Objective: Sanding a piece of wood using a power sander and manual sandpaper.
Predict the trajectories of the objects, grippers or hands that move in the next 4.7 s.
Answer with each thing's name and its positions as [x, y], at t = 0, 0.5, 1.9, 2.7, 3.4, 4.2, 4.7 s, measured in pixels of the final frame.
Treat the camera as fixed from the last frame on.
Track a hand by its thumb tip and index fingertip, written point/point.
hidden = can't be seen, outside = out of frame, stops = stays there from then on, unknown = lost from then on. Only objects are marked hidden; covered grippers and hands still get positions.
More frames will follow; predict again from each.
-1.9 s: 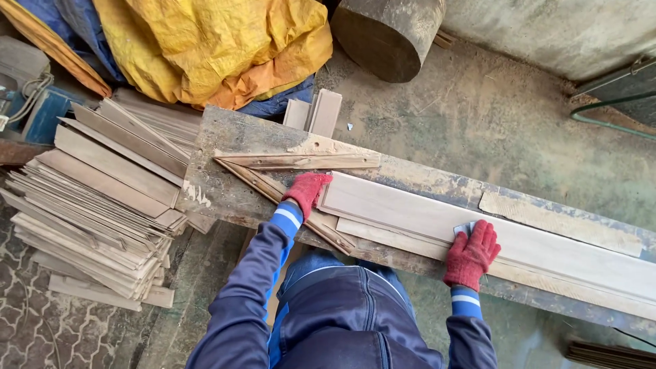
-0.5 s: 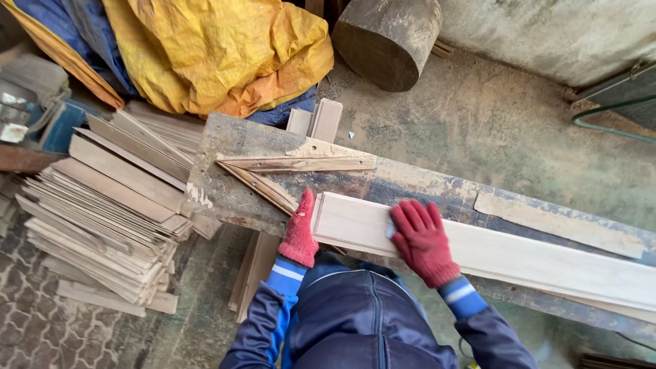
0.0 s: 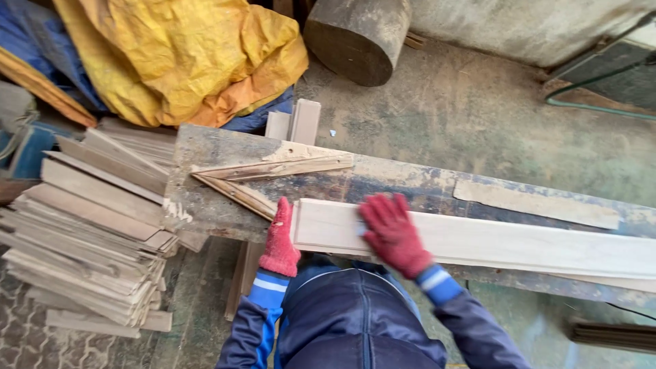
long pale grooved wooden plank: [477, 241] [492, 242] [487, 246] [494, 244] [478, 245] [497, 245] [502, 249]
small blue-grey sandpaper piece: [365, 228] [363, 230] [370, 229] [358, 223] [369, 229] [381, 236] hidden
left hand: [297, 220]/[284, 196] [305, 190]/[290, 201] [318, 204]/[320, 194] [300, 232]/[300, 204] [275, 201]/[304, 196] [312, 222]/[290, 216] [377, 219]/[367, 219]
right hand: [362, 233]/[361, 206] [365, 236]/[364, 209] [362, 243]/[363, 215] [359, 230]/[359, 201] [303, 237]/[296, 208] [382, 243]/[382, 219] [414, 239]/[413, 218]

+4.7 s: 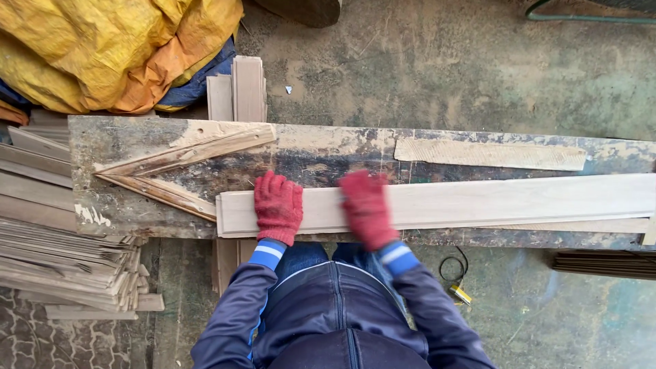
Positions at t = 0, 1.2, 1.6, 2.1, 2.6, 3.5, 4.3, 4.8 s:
long pale grooved wooden plank: [439, 205] [422, 203] [446, 200] [448, 199] [439, 194] [447, 196] [436, 191] [432, 191]
small blue-grey sandpaper piece: hidden [353, 216] [393, 210] [378, 211] [471, 201] [412, 209] [509, 178] [480, 197]
left hand: [301, 186]/[291, 188] [297, 190]/[293, 184] [295, 190]/[291, 184] [295, 190]/[292, 183] [373, 171]/[367, 171] [383, 171]/[373, 174] stops
right hand: [346, 203]/[342, 180] [347, 228]/[348, 199] [383, 227]/[385, 195] [375, 224]/[375, 195] [460, 216]/[466, 188] [417, 224]/[410, 194] [502, 187]/[505, 160] [477, 206]/[475, 178]

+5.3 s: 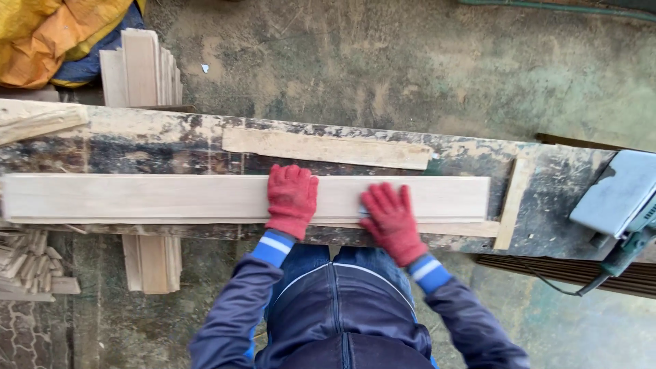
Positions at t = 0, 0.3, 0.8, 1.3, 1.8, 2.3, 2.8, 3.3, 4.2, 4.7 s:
long pale grooved wooden plank: [246, 199] [258, 198] [260, 193] [265, 194] [266, 190] [265, 188] [260, 187] [259, 193] [258, 194] [271, 196]
small blue-grey sandpaper piece: [365, 209] [402, 213] [347, 203] [386, 189] [457, 185] [391, 213] hidden hidden [441, 192] [455, 170]
left hand: [313, 171]/[301, 186] [324, 173]/[313, 179] [321, 171]/[311, 175] [320, 168]/[310, 175] [316, 168]/[307, 173] [315, 168]/[307, 171] [309, 164]/[300, 165] [315, 173]/[306, 172] [312, 171]/[300, 173] [362, 176]/[353, 172]
right hand: [357, 221]/[359, 193] [392, 224]/[394, 193] [348, 217]/[344, 185] [382, 200]/[385, 171] [449, 192]/[469, 168] [387, 218]/[389, 196] [409, 213]/[410, 193] [430, 218]/[431, 198] [432, 203]/[434, 181] [451, 173]/[465, 160]

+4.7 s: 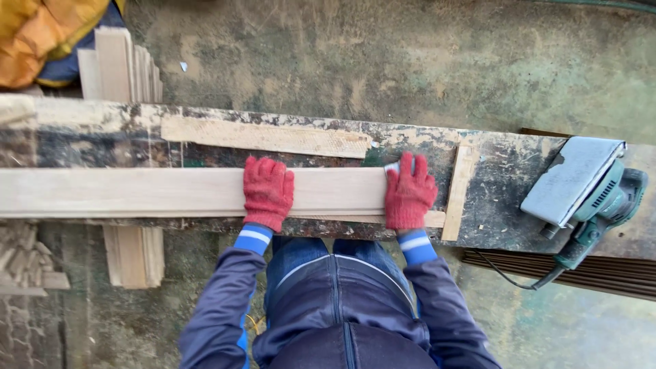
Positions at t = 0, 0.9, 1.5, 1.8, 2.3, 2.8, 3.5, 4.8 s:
long pale grooved wooden plank: [195, 193] [197, 195] [188, 202] [196, 201] [174, 198] [182, 204] [139, 203] [26, 261]
small blue-grey sandpaper piece: [393, 169] [396, 202] [397, 208] [423, 221] [327, 187] [447, 213] hidden hidden
left hand: [293, 174]/[283, 170] [290, 179]/[281, 176] [289, 179]/[280, 177] [288, 179]/[279, 175] [285, 177]/[277, 174] [258, 180]/[238, 170] outside outside
right hand: [387, 172]/[403, 159] [397, 195]/[408, 182] [401, 204]/[413, 188] [429, 209]/[437, 194] [328, 192]/[324, 173] [461, 189]/[503, 177] [228, 213]/[230, 222] [107, 256]/[109, 258]

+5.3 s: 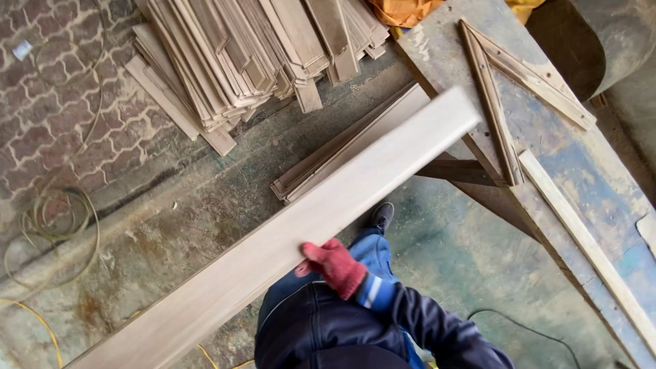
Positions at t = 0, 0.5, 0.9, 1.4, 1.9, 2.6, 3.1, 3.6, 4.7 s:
long pale grooved wooden plank: [277, 246] [305, 229] [385, 180] [393, 182] [417, 192] stops
right hand: [306, 244]/[302, 250] [344, 204]/[342, 208] [431, 171]/[427, 175] [459, 259]/[464, 255] [449, 284]/[450, 283] outside outside outside outside

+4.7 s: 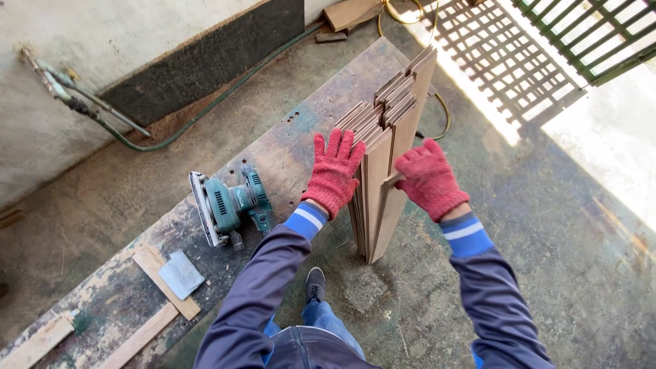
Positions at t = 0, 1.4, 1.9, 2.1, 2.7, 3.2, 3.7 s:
long pale smooth wooden plank: [387, 213] hidden outside outside outside outside outside
left hand: [355, 184]/[361, 145] outside outside outside outside outside outside

